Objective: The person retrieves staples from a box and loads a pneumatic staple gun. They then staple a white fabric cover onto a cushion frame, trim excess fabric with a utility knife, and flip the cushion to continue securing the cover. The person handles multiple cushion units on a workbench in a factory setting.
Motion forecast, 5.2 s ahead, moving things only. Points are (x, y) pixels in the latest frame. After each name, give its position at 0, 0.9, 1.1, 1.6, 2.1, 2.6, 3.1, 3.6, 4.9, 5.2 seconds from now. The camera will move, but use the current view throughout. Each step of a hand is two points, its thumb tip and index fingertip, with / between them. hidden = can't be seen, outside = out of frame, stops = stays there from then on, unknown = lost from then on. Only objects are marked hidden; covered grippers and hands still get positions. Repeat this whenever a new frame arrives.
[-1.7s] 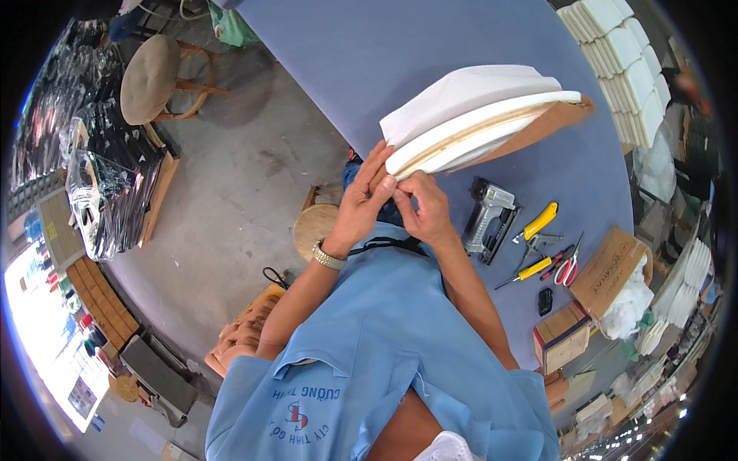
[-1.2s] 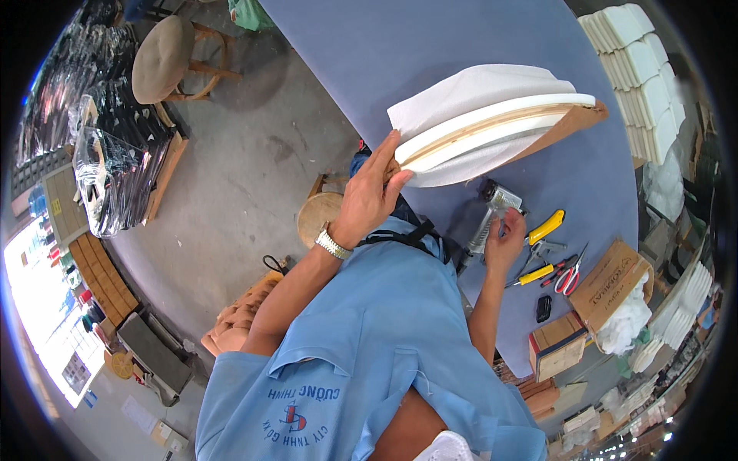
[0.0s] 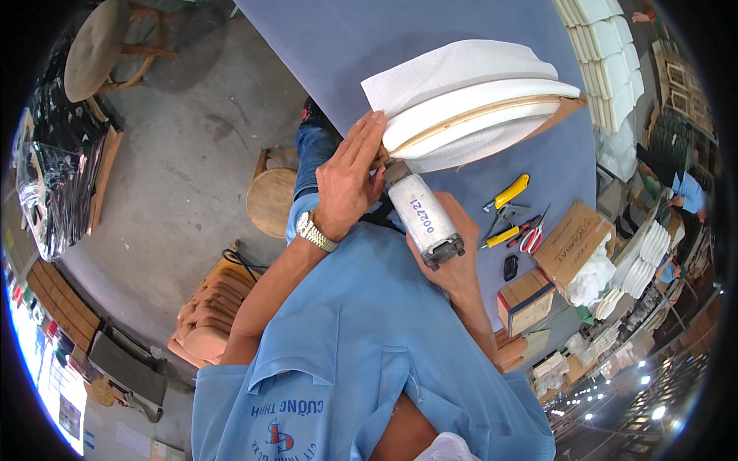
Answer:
brown cushion with white lining: (473, 111) (472, 126) (469, 126) (473, 117) (472, 120) (471, 125) (472, 111) (472, 157) (482, 117) (467, 107)
silver pneumatic staple gun: (424, 217) (404, 228) (405, 227) (412, 210) (411, 214) (403, 217) (460, 201) (528, 207) stops
left hand: (373, 167)/(384, 117) (374, 186)/(386, 137) (370, 185)/(381, 136) (372, 167)/(375, 125) (387, 169)/(381, 127) (372, 177)/(381, 132) (394, 161)/(383, 113) (329, 119)/(448, 90) (501, 143)/(492, 88) (485, 110)/(480, 81)
right hand: (407, 230)/(421, 202) (391, 245)/(403, 202) (391, 239)/(401, 200) (394, 218)/(406, 198) (392, 222)/(404, 203) (390, 230)/(401, 196) (448, 211)/(466, 198) (494, 190)/(531, 169) (486, 128)/(471, 119) (470, 131)/(472, 128)

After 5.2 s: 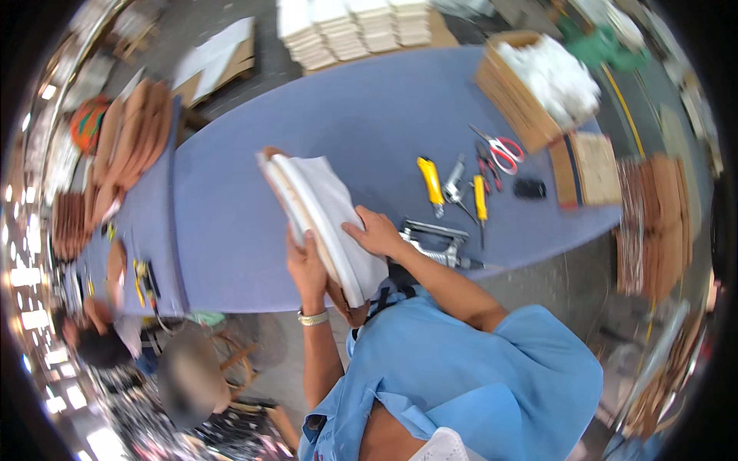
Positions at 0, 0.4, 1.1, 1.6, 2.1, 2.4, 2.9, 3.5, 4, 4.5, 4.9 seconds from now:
brown cushion with white lining: (321, 230) (320, 232) (316, 203) (312, 199) (312, 199) (312, 200) (313, 205) stops
yellow utility knife: (431, 184) (431, 184) (403, 130) (323, 129) (315, 162) (316, 166) (314, 177) (318, 185) (320, 188) (383, 167) (389, 170)
small brown fabric scrap: hidden hidden hidden hidden hidden hidden hidden hidden hidden (263, 179) (357, 181)
left hand: (310, 232)/(298, 221) (292, 234)/(279, 223) (284, 156)/(275, 154) (283, 157)/(279, 159) (280, 157)/(277, 159) (279, 157)/(276, 160) (280, 157)/(278, 160) (280, 158)/(277, 161) (278, 163)/(276, 165) (259, 183)/(258, 185) (353, 188)/(350, 186)
right hand: (348, 225)/(355, 215) (436, 199)/(441, 191) (395, 137)/(401, 122) (308, 136)/(319, 120) (292, 155)/(291, 145) (292, 156)/(290, 148) (292, 161)/(291, 153) (294, 165)/(294, 156) (294, 165)/(294, 156) (356, 155)/(360, 150) (383, 186)/(376, 177)

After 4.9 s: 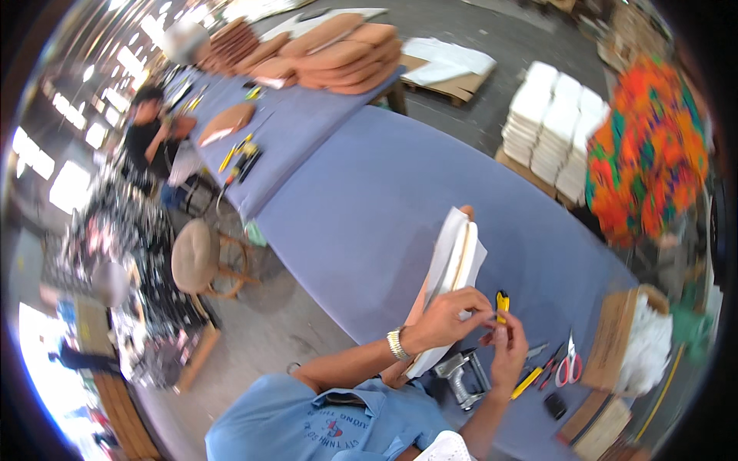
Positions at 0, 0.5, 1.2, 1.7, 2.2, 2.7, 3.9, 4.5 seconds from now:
brown cushion with white lining: (443, 288) (431, 309) (438, 301) (377, 296) (374, 333) (400, 342) (401, 344) (408, 345)
small brown fabric scrap: (495, 313) (348, 298) hidden hidden hidden hidden hidden hidden
left hand: (487, 315)/(488, 311) (346, 298)/(345, 301) (328, 301)/(327, 304) (324, 300)/(310, 267) (390, 345)/(403, 311) (388, 346)/(399, 311) (406, 356)/(431, 328) (421, 353)/(454, 328)
right hand: (498, 326)/(499, 313) (446, 317)/(472, 283) (452, 297)/(480, 270) (402, 338)/(405, 309) (423, 343)/(409, 320) (418, 351)/(422, 347) (454, 343)/(453, 353) (472, 345)/(464, 348)

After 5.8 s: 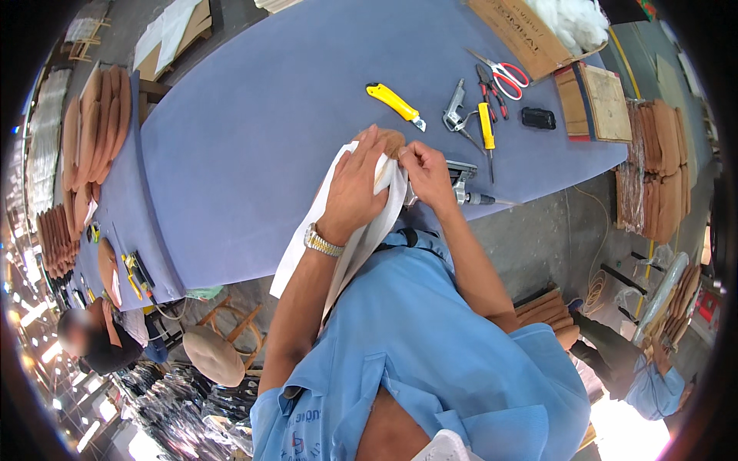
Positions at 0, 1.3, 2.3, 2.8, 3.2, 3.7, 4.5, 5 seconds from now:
brown cushion with white lining: (348, 219) (345, 204) (346, 203) (344, 194) (343, 193) (343, 194) (340, 187) (346, 177)
silver pneumatic staple gun: (459, 186) (459, 186) (459, 186) (459, 186) (429, 187) (450, 180) (416, 178) (419, 186)
left hand: (379, 185)/(382, 137) (375, 78)/(388, 80) (390, 152)/(385, 117) (386, 158)/(377, 120) (388, 154)/(374, 122) (388, 154)/(376, 122) (373, 165)/(373, 126) (380, 170)/(380, 131)
right hand: (399, 151)/(403, 165) (392, 135)/(394, 150) (398, 143)/(394, 157) (389, 145)/(388, 153) (425, 205)/(425, 181) (443, 199)/(457, 153) (409, 194)/(412, 141) (405, 194)/(405, 141)

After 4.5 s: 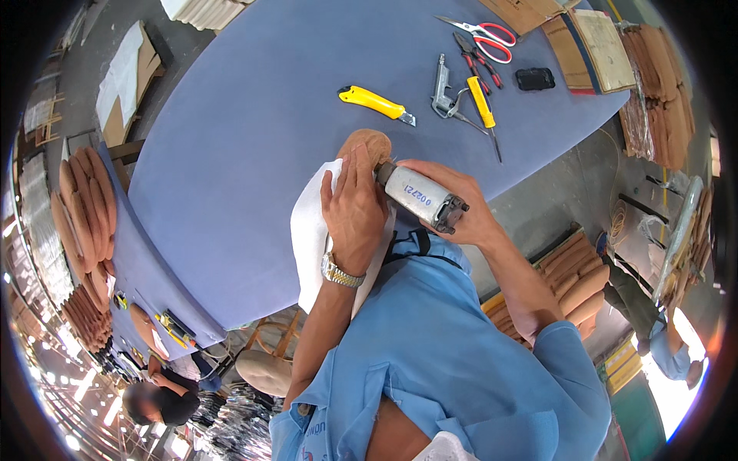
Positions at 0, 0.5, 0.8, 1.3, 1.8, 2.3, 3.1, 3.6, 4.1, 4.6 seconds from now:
brown cushion with white lining: (344, 221) (347, 211) (348, 212) (353, 224) (348, 220) (343, 209) (347, 227) (352, 235) (266, 315) (283, 242)
silver pneumatic staple gun: (421, 196) (420, 199) (421, 191) (445, 212) (423, 194) (426, 190) (446, 196) (440, 197) stops
left hand: (371, 185)/(359, 145) (380, 191)/(367, 149) (382, 189)/(369, 148) (380, 180)/(362, 141) (376, 182)/(364, 144) (373, 187)/(366, 149) (379, 174)/(349, 136) (375, 188)/(363, 167) (248, 326)/(216, 310) (308, 286)/(272, 293)
right hand: (417, 218)/(406, 162) (413, 223)/(399, 161) (417, 220)/(399, 156) (440, 234)/(434, 177) (417, 212)/(407, 155) (416, 212)/(395, 152) (444, 217)/(434, 163) (382, 182)/(390, 175) (248, 275)/(261, 259) (285, 292)/(285, 282)

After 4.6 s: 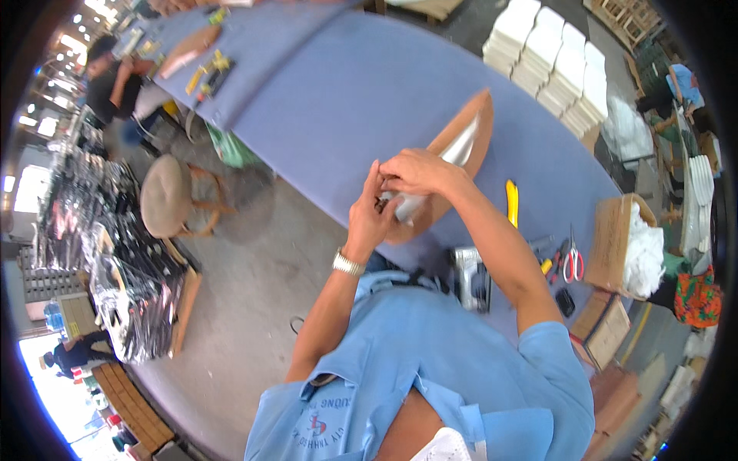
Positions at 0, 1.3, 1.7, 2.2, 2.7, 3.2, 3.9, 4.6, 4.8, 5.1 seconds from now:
brown cushion with white lining: (438, 167) (458, 193) (466, 193) (467, 202) (472, 207) (474, 210) (475, 199) stops
yellow utility knife: (512, 204) (556, 240) (515, 239) (494, 244) (483, 239) (485, 242) (485, 235) (481, 245) (480, 241) (478, 236)
left hand: (394, 198)/(372, 165) (416, 260)/(413, 250) (426, 256)/(419, 251) (430, 254)/(422, 252) (434, 257)/(427, 254) (436, 265)/(429, 262) (433, 260)/(426, 258) (434, 263)/(426, 259) stops
right hand: (382, 177)/(386, 176) (552, 233)/(547, 221) (494, 239)/(494, 220) (480, 232)/(486, 228) (468, 230)/(471, 230) (473, 232)/(475, 232) (474, 225)/(475, 226) (472, 234)/(474, 235) stops

